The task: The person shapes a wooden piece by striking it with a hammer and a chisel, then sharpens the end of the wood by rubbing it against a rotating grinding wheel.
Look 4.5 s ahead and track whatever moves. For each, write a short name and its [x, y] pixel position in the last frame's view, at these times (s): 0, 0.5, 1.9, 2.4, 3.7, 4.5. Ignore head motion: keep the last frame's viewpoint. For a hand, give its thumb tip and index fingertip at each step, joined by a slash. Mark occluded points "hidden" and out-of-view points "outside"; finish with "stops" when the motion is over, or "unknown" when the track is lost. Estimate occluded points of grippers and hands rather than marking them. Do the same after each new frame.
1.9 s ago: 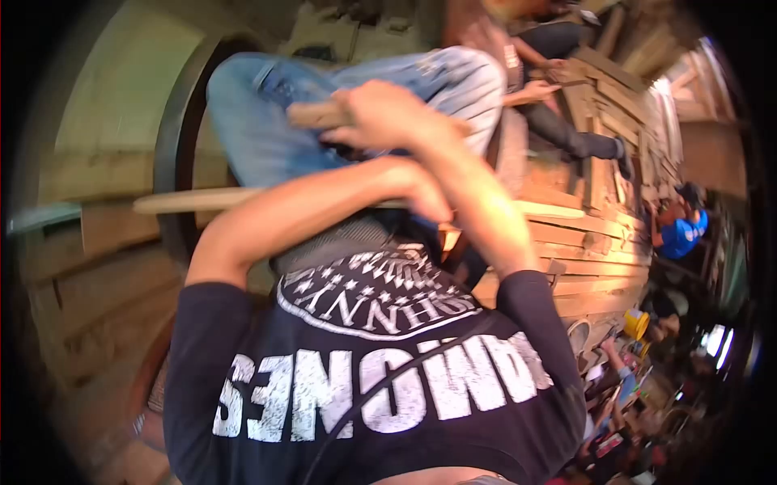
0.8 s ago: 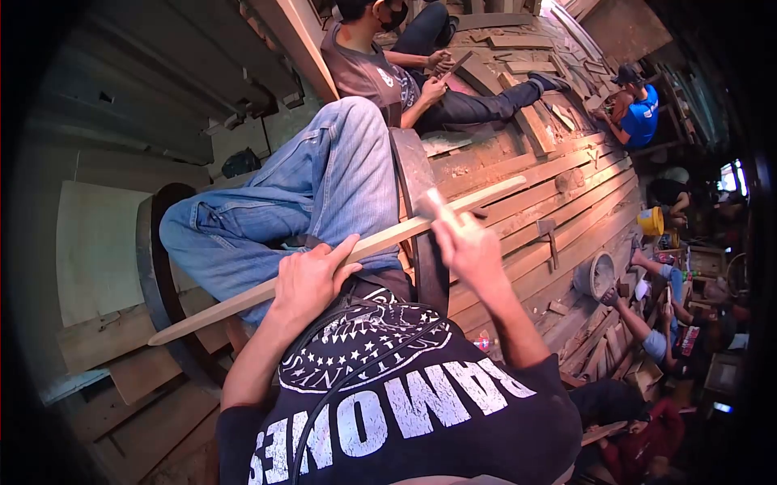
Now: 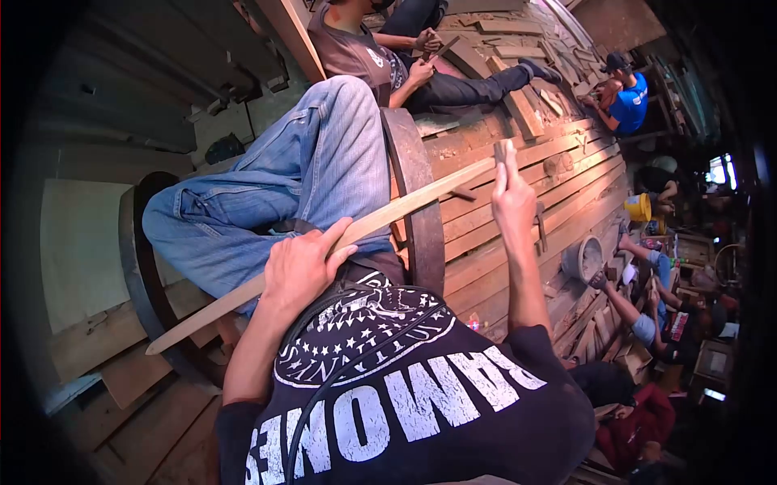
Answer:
narrow sandpaper-covered sanding block: [511, 186] [425, 240] [501, 187] [446, 218] [475, 206] [474, 206]
left hand: [354, 251]/[349, 220] [353, 251]/[347, 220] [353, 255]/[348, 224] [353, 249]/[347, 219] [375, 229]/[368, 204] [373, 229]/[367, 205]
right hand: [492, 171]/[501, 147] [403, 233]/[395, 199] [483, 174]/[487, 146] [425, 206]/[422, 171] [452, 192]/[457, 160] [445, 195]/[447, 162]

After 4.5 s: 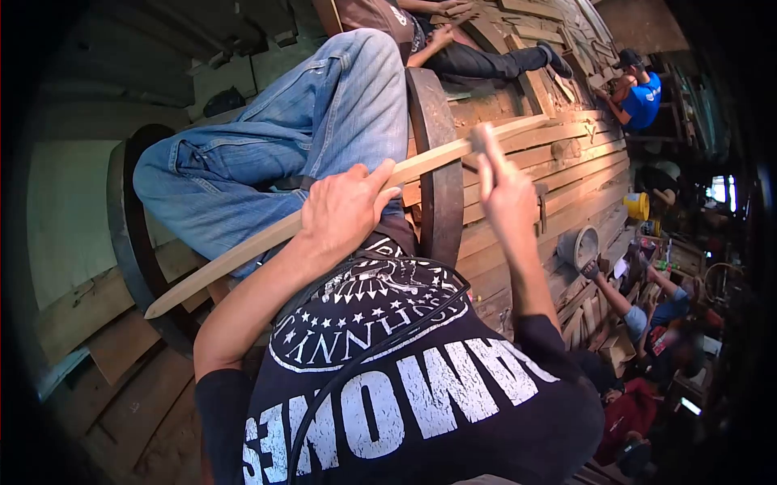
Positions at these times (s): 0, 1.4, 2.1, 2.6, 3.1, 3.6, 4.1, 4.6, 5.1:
narrow sandpaper-covered sanding block: [501, 179] [510, 168] [524, 164] [453, 204] [524, 158] [495, 175] [518, 166] [545, 160] [555, 168]
right hand: [473, 164]/[479, 130] [489, 152]/[495, 120] [507, 142]/[515, 115] [435, 185]/[435, 147] [505, 139]/[516, 110] [470, 162]/[478, 126] [498, 147]/[505, 116] [526, 146]/[534, 121] [550, 147]/[559, 130]

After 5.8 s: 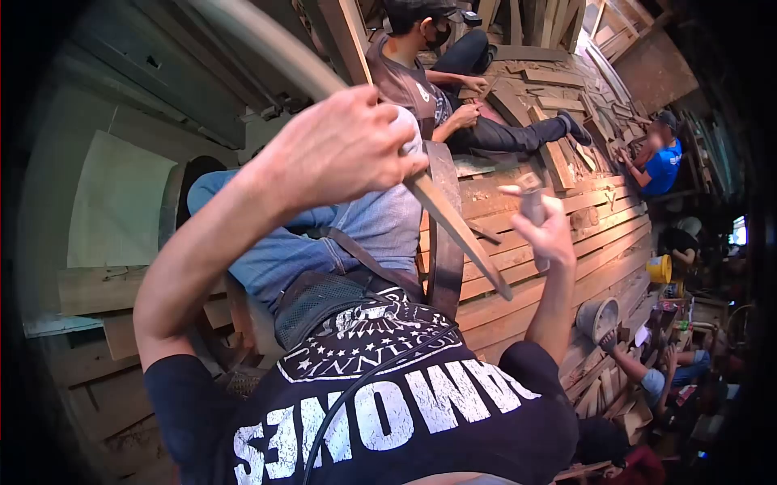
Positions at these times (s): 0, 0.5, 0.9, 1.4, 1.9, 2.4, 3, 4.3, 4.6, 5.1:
long pointed wooden stick: [370, 127] [522, 98] [497, 165] [442, 205] [426, 208] [429, 210] [428, 227] [384, 257] [373, 259] [379, 263]
narrow sandpaper-covered sanding block: [535, 221] [537, 182] [530, 184] [503, 246] [484, 231] [473, 232] [527, 229] [468, 254] [462, 253] [465, 269]
left hand: [390, 159]/[415, 154] [543, 39]/[624, 22] [428, 226]/[416, 225] [370, 229]/[353, 239] [367, 232]/[348, 238] [363, 231]/[348, 242] [353, 252]/[339, 263] [240, 275]/[223, 283] [279, 286]/[263, 280] [282, 294]/[276, 280]
right hand: [506, 219]/[505, 189] [484, 196]/[486, 155] [507, 157]/[503, 141] [489, 229]/[510, 204] [470, 218]/[470, 182] [457, 226]/[453, 188] [519, 213]/[525, 184] [460, 245]/[462, 212] [453, 246]/[455, 212] [454, 259]/[451, 229]

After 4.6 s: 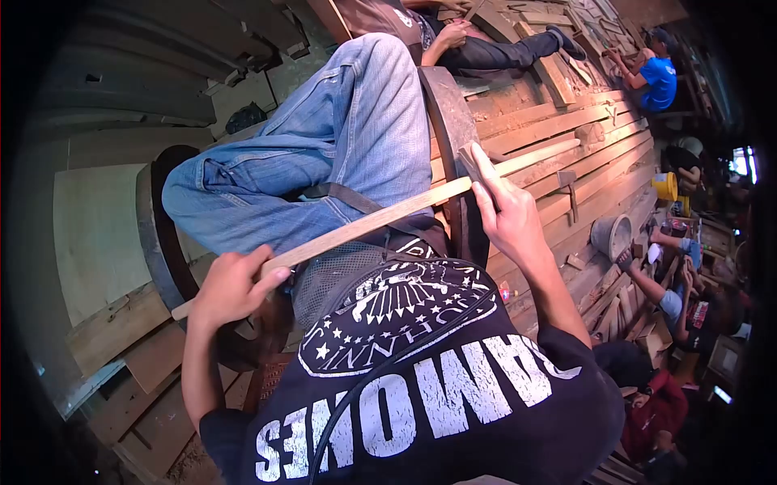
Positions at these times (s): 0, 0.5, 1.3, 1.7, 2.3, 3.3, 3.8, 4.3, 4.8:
long pointed wooden stick: [388, 216] [394, 217] [404, 208] [411, 203] [424, 203] stops
narrow sandpaper-covered sanding block: [492, 194] [498, 213] [518, 194] [500, 208] [534, 193] [565, 182] [546, 203] [581, 183] [591, 180]
left hand: [287, 275]/[268, 271] [292, 278]/[282, 265] [334, 249]/[327, 234] [385, 228]/[372, 208] [405, 224]/[399, 205] [426, 216]/[398, 211] stops
right hand: [479, 186]/[477, 146] [483, 201]/[476, 168] [505, 188]/[509, 149] [485, 202]/[485, 162] [517, 183]/[523, 146] [554, 164]/[565, 136] [537, 185]/[545, 155] [575, 164]/[581, 137] [582, 160]/[588, 137]

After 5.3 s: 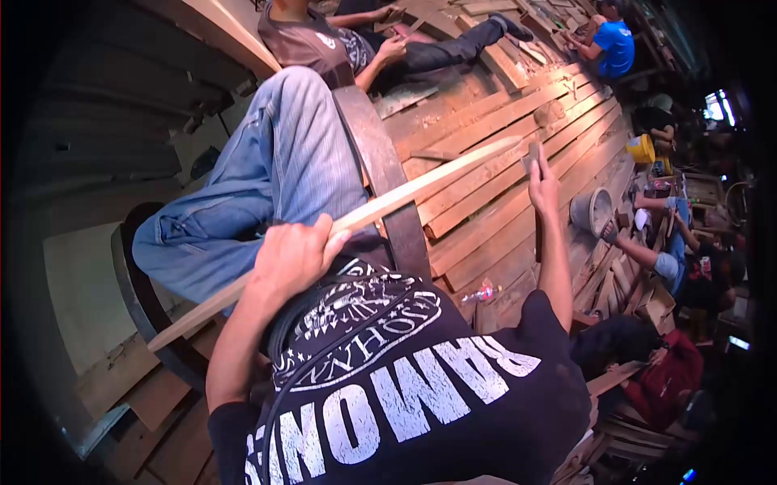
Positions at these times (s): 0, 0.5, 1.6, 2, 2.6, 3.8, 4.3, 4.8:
long pointed wooden stick: [342, 227] [350, 217] [351, 211] [350, 211] [342, 216] [328, 222] [276, 254] [281, 262]
narrow sandpaper-covered sanding block: [537, 190] [526, 172] [527, 171] [536, 162] [527, 173] [524, 166] [458, 173] [479, 172]
left hand: [345, 234]/[319, 238] [340, 220]/[322, 235] [338, 211]/[297, 253] [341, 211]/[297, 252] [329, 222]/[317, 208] [310, 232]/[286, 257] [270, 268]/[254, 269] [289, 265]/[266, 267]
right hand: [528, 166]/[533, 147] [516, 149]/[523, 125] [521, 142]/[532, 124] [527, 134]/[535, 113] [526, 144]/[534, 124] [524, 134]/[533, 112] [439, 157]/[437, 121] [462, 150]/[463, 119]

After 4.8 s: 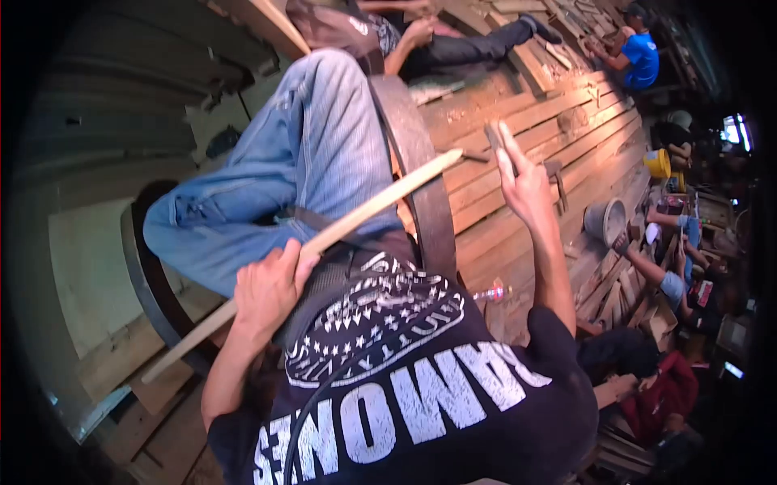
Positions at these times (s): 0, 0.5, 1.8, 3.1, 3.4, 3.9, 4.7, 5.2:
long pointed wooden stick: [306, 253] [302, 258] [307, 264] stops
narrow sandpaper-covered sanding block: [514, 177] [489, 181] [505, 180] [480, 195] [473, 196] [503, 177] [491, 176] [501, 181]
left hand: [315, 257]/[290, 258] [320, 264]/[297, 260] [320, 269]/[303, 264] [323, 273]/[311, 257] [323, 273]/[313, 255] [323, 273]/[308, 257] [324, 275]/[308, 262] [320, 267]/[314, 257]
right hand: [499, 153]/[503, 121] [471, 167]/[470, 124] [493, 159]/[495, 127] [470, 170]/[473, 133] [463, 182]/[460, 144] [490, 165]/[496, 134] [476, 163]/[481, 127] [488, 160]/[488, 128]

